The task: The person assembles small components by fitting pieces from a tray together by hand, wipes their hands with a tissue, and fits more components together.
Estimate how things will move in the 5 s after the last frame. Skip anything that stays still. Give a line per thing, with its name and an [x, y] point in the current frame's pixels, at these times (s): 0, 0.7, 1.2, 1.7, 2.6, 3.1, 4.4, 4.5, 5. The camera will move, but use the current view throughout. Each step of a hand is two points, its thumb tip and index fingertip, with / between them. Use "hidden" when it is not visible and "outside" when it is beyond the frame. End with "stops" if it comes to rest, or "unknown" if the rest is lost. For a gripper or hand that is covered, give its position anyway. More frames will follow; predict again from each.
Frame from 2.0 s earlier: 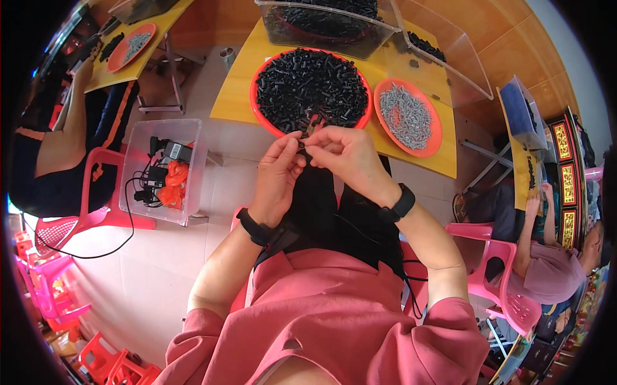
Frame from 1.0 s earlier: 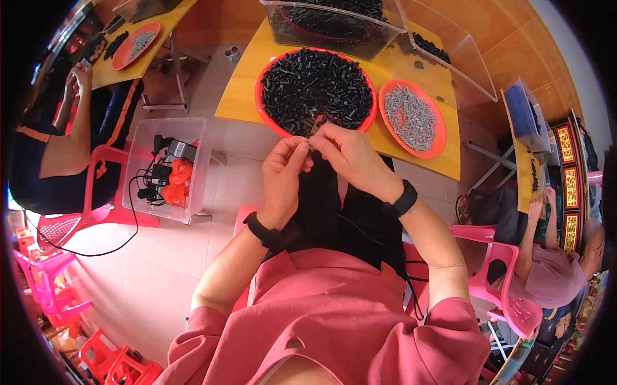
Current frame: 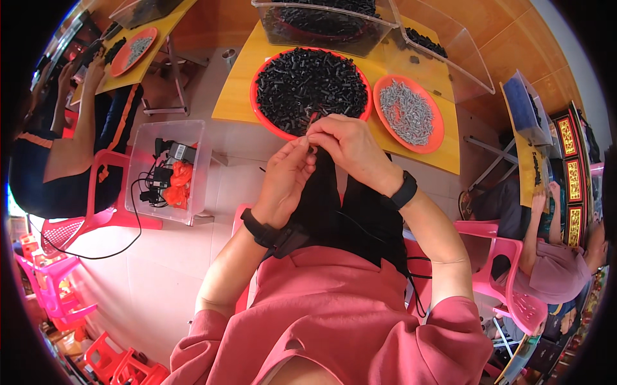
small black plastic component: [312, 149] [306, 144] [310, 147] [305, 145] [304, 146] [305, 150] [331, 162] [331, 162] [333, 170]
left hand: [302, 140]/[311, 139] [294, 141]/[299, 141] [294, 141]/[302, 143] [291, 139]/[298, 139] [294, 141]/[297, 138] [297, 144]/[297, 140] [319, 153]/[326, 165] [320, 154]/[326, 166] [312, 151]/[331, 168]
right hand: [316, 139]/[316, 134] [315, 148]/[317, 145] [332, 102]/[334, 98] [324, 104]/[328, 104] [310, 153]/[318, 138] [313, 148]/[330, 140] [329, 171]/[341, 153] [330, 172]/[345, 156] [332, 181]/[349, 168]

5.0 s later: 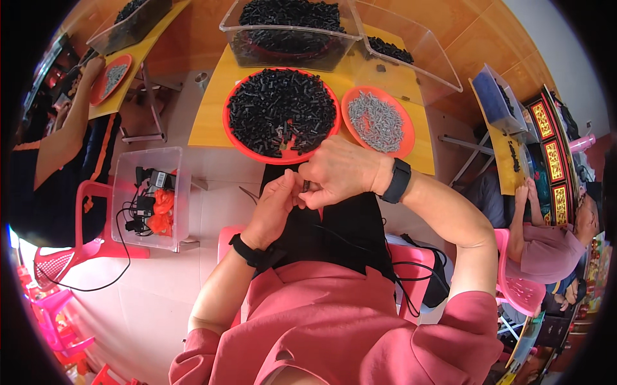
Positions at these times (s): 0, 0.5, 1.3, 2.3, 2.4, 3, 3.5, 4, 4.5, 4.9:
small black plastic component: [308, 186] [379, 17] hidden hidden hidden hidden hidden hidden hidden hidden
left hand: [285, 170]/[306, 185] [290, 168]/[314, 176] [283, 165]/[308, 172] [280, 162]/[303, 170] [280, 162]/[302, 170] [268, 159]/[289, 164] [265, 157]/[278, 152] [273, 163]/[278, 151] stops
right hand: [308, 197]/[323, 183] [367, 35]/[376, 45] [300, 121]/[298, 114] [302, 114]/[298, 108] [302, 112]/[299, 106] [297, 123]/[297, 118] [286, 140]/[285, 139] [290, 140]/[288, 138] [297, 117]/[299, 115] [289, 127]/[291, 123]

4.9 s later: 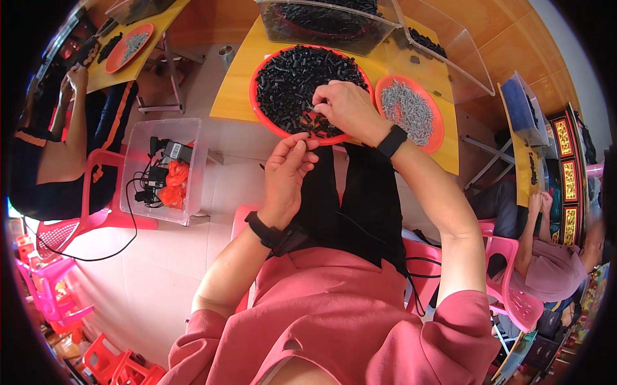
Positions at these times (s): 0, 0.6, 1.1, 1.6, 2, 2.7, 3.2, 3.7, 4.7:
right hand: [319, 108]/[321, 104] [319, 105]/[322, 104] [323, 146]/[328, 144] [320, 147]/[323, 142] [325, 141]/[328, 138] [326, 147]/[329, 145] [321, 143]/[319, 141] [335, 99]/[338, 95] [326, 154]/[326, 140]

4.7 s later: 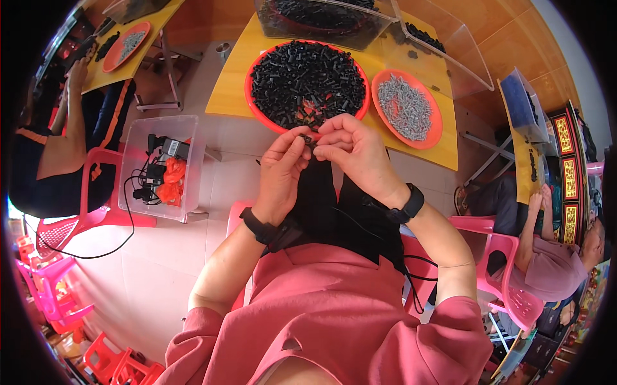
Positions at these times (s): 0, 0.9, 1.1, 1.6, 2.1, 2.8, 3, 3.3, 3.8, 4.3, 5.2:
small black plastic component: [309, 141] [313, 147] [318, 147] [315, 150] [318, 150] [330, 160] [332, 163] [332, 161] hidden hidden hidden
left hand: [299, 139]/[306, 128] [307, 147]/[311, 136] [310, 148]/[316, 139] [308, 146]/[317, 141] [308, 142]/[317, 136] [323, 153]/[333, 168] [321, 153]/[337, 167] [311, 147]/[337, 160] [307, 141]/[337, 156] [309, 142]/[334, 154] [299, 138]/[321, 147]
right hand: [321, 148]/[322, 134] [322, 155]/[327, 119] [328, 152]/[329, 117] [325, 159]/[326, 126] [321, 165]/[322, 142] [332, 175]/[350, 157] [332, 177]/[352, 160] [329, 173]/[352, 158] [406, 27]/[416, 34] [319, 97]/[318, 89] [302, 107]/[299, 100]

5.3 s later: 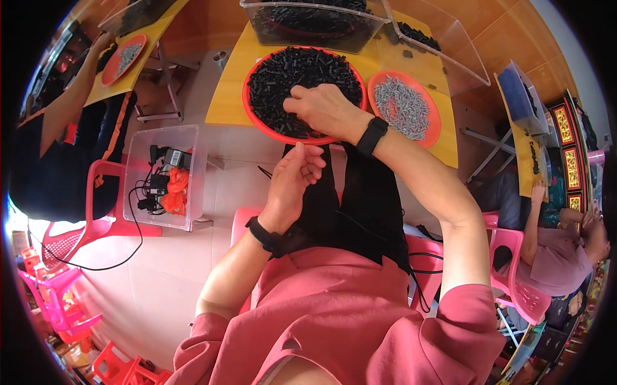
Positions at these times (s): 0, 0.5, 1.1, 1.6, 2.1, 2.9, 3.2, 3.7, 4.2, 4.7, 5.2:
small black plastic component: hidden [295, 125] [307, 144] [310, 142] [308, 145] [317, 148] [316, 147] [314, 145] [312, 143] stops
left hand: [297, 144]/[319, 152] [289, 141]/[309, 142] [297, 146]/[303, 144] [300, 147]/[307, 136] [298, 147]/[304, 136] [308, 151]/[312, 139] [305, 150]/[309, 139] [304, 150]/[311, 141] [302, 148]/[309, 139] [299, 149]/[305, 138] [297, 147]/[303, 138]
right hand: [300, 115]/[296, 109] [303, 131]/[301, 122] [319, 111]/[319, 109] [308, 110]/[312, 109] [313, 109]/[318, 108] [323, 156]/[324, 145] [320, 158]/[321, 152] [323, 142]/[322, 139] [328, 98]/[327, 94] [320, 100]/[324, 97] [314, 105]/[313, 98]

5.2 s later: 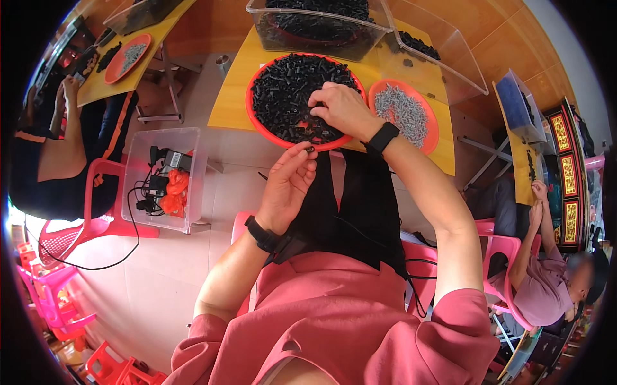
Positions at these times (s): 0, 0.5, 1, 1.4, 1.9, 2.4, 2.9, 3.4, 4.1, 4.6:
small black plastic component: [309, 149] [310, 148] [312, 149] [314, 156] [312, 156] [313, 157] [313, 160] [317, 167] [340, 179] [345, 190]
left hand: [299, 153]/[305, 144] [299, 152]/[306, 143] [300, 153]/[305, 142] [304, 154]/[309, 142] [302, 155]/[308, 143] [303, 156]/[306, 147] [302, 153]/[308, 148] [307, 156]/[311, 147] [328, 173]/[334, 182] [339, 185]/[343, 194]
right hand: [316, 111]/[316, 105] [316, 109]/[318, 102] [326, 151]/[322, 145] [326, 159]/[319, 146] [321, 162]/[317, 146] [320, 165]/[323, 146] [310, 168]/[309, 148] [315, 188]/[315, 169] [337, 190]/[347, 172] [343, 201]/[356, 185]

